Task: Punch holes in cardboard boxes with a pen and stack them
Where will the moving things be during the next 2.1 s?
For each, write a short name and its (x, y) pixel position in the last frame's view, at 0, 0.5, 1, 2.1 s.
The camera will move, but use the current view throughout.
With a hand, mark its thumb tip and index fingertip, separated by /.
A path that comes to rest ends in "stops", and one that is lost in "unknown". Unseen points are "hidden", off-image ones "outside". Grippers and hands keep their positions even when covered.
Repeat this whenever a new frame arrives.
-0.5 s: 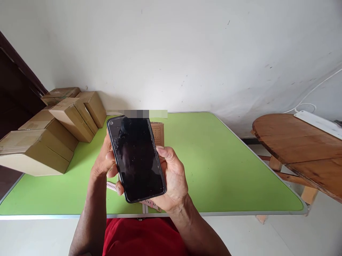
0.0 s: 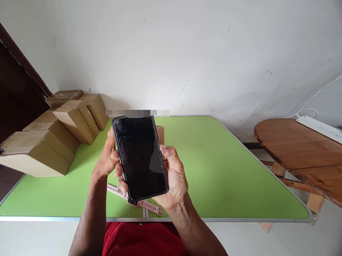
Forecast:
cardboard box with green print: hidden hidden (121, 153) (127, 159)
black smartphone: (141, 158) (142, 157) (145, 159) (159, 161)
right hand: (159, 142)/(126, 146) (159, 141)/(129, 145) (162, 143)/(129, 147) (176, 148)/(148, 146)

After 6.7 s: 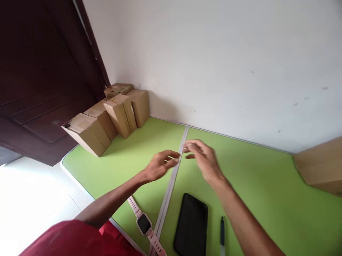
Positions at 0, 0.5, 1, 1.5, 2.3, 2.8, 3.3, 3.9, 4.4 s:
plain taped cardboard box: (121, 114) (126, 114) (130, 119) (172, 140) (230, 174) (191, 195) (170, 189) (185, 169) (180, 164)
left hand: (183, 159)/(182, 159) (115, 116)/(103, 107) (126, 124)/(113, 109) (159, 154)/(160, 135) (209, 217)/(191, 163) (164, 199)/(180, 190) (141, 193)/(172, 181) (153, 210)/(159, 166) (155, 195)/(156, 158)

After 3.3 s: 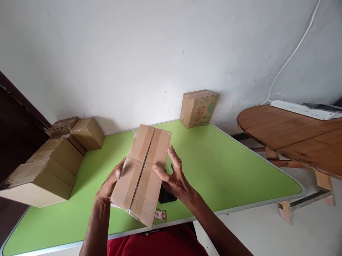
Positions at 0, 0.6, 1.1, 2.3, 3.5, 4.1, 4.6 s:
plain taped cardboard box: (142, 173) (143, 154) (140, 154) (120, 162) (123, 151) (132, 143) (147, 148)
left hand: (119, 170)/(136, 159) (134, 183)/(125, 158) (133, 177)/(122, 157) (107, 177)/(103, 156) (96, 164)/(99, 163) (109, 170)/(107, 152) (137, 176)/(125, 153)
right hand: (162, 170)/(150, 168) (153, 168)/(151, 151) (135, 175)/(142, 157) (125, 186)/(130, 164) (148, 164)/(141, 151) (151, 158)/(136, 164) (141, 164)/(140, 158)

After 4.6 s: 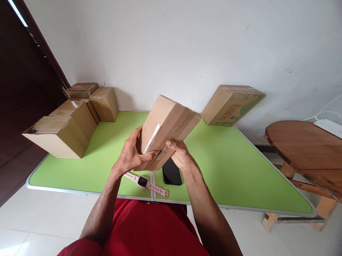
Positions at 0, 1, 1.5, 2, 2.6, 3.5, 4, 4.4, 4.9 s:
plain taped cardboard box: (167, 130) (172, 125) (130, 154) (150, 149) (154, 144) (157, 145) (154, 140) stops
black and clear pen: (188, 166) (188, 166) (188, 166) (188, 166) (188, 166) (188, 166) (188, 166) (188, 168) (222, 126)
left hand: (158, 153)/(147, 129) (122, 131)/(139, 131) (109, 124)/(113, 118) (148, 127)/(140, 115) (157, 128)/(151, 112) (157, 129)/(156, 114) (159, 143)/(148, 106) unknown
right hand: (166, 142)/(161, 138) (171, 136)/(164, 136) (161, 141)/(160, 136) (149, 127)/(152, 117) (156, 125)/(159, 118) (160, 127)/(162, 119) (191, 151)/(184, 144) (196, 165)/(187, 167) (195, 134)/(192, 133)

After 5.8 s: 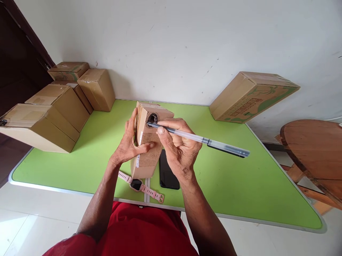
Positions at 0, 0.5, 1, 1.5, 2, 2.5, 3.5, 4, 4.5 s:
plain taped cardboard box: (149, 139) (153, 140) (152, 140) (151, 141) (150, 143) (146, 143) hidden hidden (140, 136)
black smartphone: (168, 171) (168, 171) (168, 171) (168, 171) (168, 166) (168, 168) (162, 163) (157, 163) (165, 161)
black and clear pen: (199, 139) (232, 138) hidden (192, 167) (195, 167) stops
right hand: (159, 128)/(156, 126) (174, 126)/(171, 128) (180, 119)/(178, 116) (195, 160)/(182, 157) (160, 174)/(174, 171) (164, 171)/(165, 170) (179, 152)/(143, 150) (175, 150)/(145, 148) (183, 147)/(145, 147)

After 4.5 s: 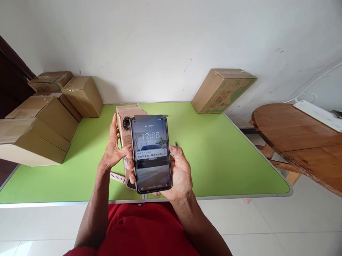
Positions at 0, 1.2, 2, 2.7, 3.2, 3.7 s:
plain taped cardboard box: (126, 135) (135, 142) (193, 120) (243, 96) (221, 101) (196, 106)
black smartphone: (151, 154) (162, 165) (161, 162) stops
left hand: (127, 157)/(118, 114) (141, 145)/(121, 112) (172, 129)/(151, 97) (230, 115)/(218, 101) unknown
right hand: (166, 140)/(134, 145) (164, 159)/(165, 162) (180, 140)/(180, 117) unknown

